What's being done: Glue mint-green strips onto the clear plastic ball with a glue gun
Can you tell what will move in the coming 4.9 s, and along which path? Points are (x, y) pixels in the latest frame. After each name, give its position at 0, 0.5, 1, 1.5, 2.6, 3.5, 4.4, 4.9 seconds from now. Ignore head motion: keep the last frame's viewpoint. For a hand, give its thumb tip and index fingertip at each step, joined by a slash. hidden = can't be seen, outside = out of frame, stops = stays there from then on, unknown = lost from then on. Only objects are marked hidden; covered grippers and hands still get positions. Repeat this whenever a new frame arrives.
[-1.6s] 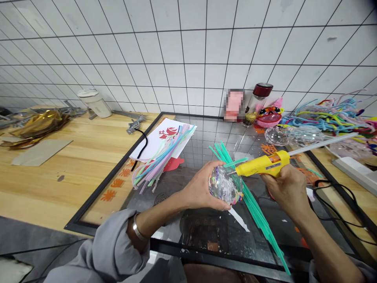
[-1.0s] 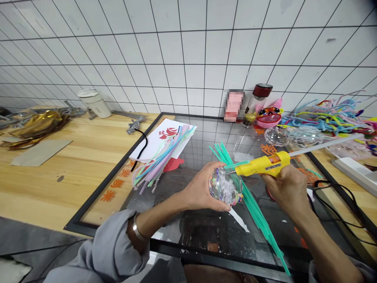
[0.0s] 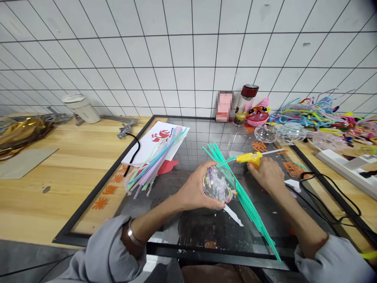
right hand: (249, 163)/(258, 164) (236, 173)/(231, 160) (237, 179)/(229, 181) (233, 186)/(226, 186) (230, 191)/(223, 191) (229, 191)/(221, 191) stops

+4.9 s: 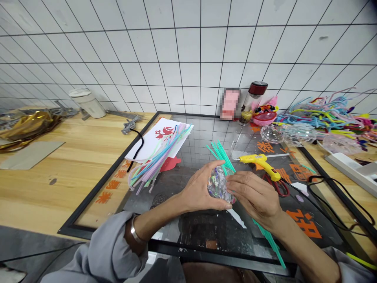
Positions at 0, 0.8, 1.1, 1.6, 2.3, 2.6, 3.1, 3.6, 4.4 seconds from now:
clear plastic ball with colorful strips: (221, 186) (221, 187) (221, 187) (221, 183) (220, 181) (219, 180) (216, 178) (217, 178) (219, 181)
yellow glue gun: (258, 160) (258, 160) (258, 160) (258, 160) (258, 160) (258, 160) (254, 160) (264, 150) (255, 162)
left hand: (230, 209)/(224, 163) (230, 209)/(228, 174) (230, 208)/(227, 174) (229, 198)/(222, 168) (227, 191)/(217, 164) (226, 189)/(216, 163) (224, 184)/(214, 163) (226, 186)/(215, 164) (227, 190)/(217, 165)
right hand: (232, 191)/(225, 190) (233, 190)/(224, 190) (233, 188)/(225, 189) (233, 182)/(232, 169) (222, 200)/(226, 163) (226, 190)/(230, 160) (249, 163)/(265, 163) (258, 157)/(269, 155) (248, 168)/(258, 168)

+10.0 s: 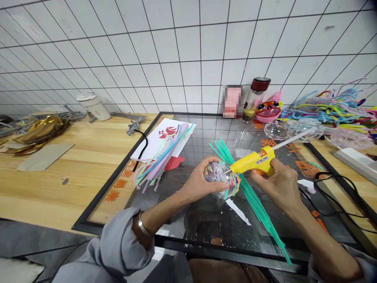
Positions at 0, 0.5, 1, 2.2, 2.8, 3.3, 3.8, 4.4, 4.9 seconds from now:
yellow glue gun: (256, 160) (256, 159) (257, 159) (257, 160) (258, 160) (265, 152) stops
right hand: (254, 169)/(266, 173) (253, 164)/(267, 172) (254, 167)/(267, 173) (254, 167)/(266, 172) (255, 167)/(269, 173) (256, 160)/(273, 167) (256, 158)/(268, 166) (258, 157)/(268, 160) (242, 172)/(231, 164)

